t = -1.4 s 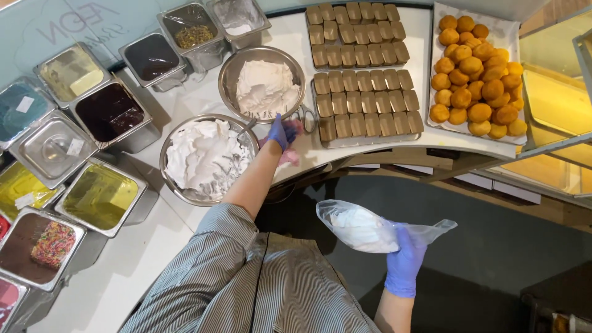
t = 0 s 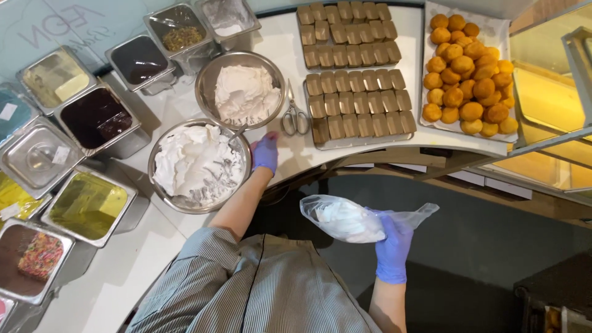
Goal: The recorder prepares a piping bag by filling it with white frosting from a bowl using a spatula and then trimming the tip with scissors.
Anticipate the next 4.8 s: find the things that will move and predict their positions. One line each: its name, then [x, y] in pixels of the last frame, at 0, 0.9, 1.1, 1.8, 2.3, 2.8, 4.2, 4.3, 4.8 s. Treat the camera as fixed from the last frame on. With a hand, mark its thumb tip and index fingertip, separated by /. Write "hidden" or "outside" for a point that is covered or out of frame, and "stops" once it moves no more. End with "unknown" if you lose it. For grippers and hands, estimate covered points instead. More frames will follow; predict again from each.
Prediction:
clear piping bag of white frosting: [352, 221] [339, 210] [337, 208] [328, 207] [324, 210] [320, 211] [279, 212] [275, 214] [200, 206]
metal scissors: [293, 111] [293, 111] [293, 111] [293, 111] [293, 111] [293, 111] [293, 111] [293, 111] [294, 132]
pink cloth: [270, 139] [261, 154] stops
left hand: [274, 145]/[277, 133] [317, 196]/[321, 184] [321, 202]/[323, 184] [316, 198]/[320, 191] [311, 201]/[310, 188] [311, 205]/[318, 195] [274, 210]/[269, 188] [257, 213]/[265, 200] [143, 219]/[161, 203]
right hand: [385, 218]/[381, 213] [380, 203]/[377, 198] [372, 200]/[370, 195] [339, 204]/[344, 189] [337, 206]/[340, 196] [325, 206]/[328, 196] [282, 214]/[260, 201] [312, 144]/[291, 143] [292, 146]/[301, 134]

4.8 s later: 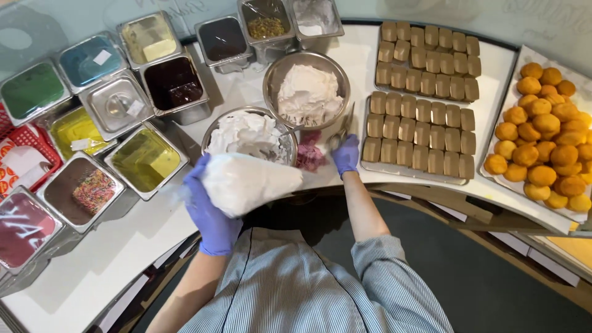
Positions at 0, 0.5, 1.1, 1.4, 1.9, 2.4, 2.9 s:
clear piping bag of white frosting: [242, 182] [258, 159] [266, 160] [270, 156] [272, 144] [250, 120] [224, 113]
metal scissors: [343, 132] [342, 202] [330, 201] [329, 200] [327, 196] [330, 177] [333, 150]
left hand: [191, 179]/[209, 168] [200, 151]/[216, 133] [215, 146]/[230, 132] [218, 141]/[234, 127] [227, 123]/[243, 112] [203, 105]/[218, 94] [170, 99]/[185, 86]
right hand: [336, 146]/[349, 137] [331, 203]/[331, 201] [316, 202]/[317, 195] [315, 199]/[316, 197] [313, 195]/[316, 197] [322, 176]/[330, 178] [296, 147]/[302, 146]

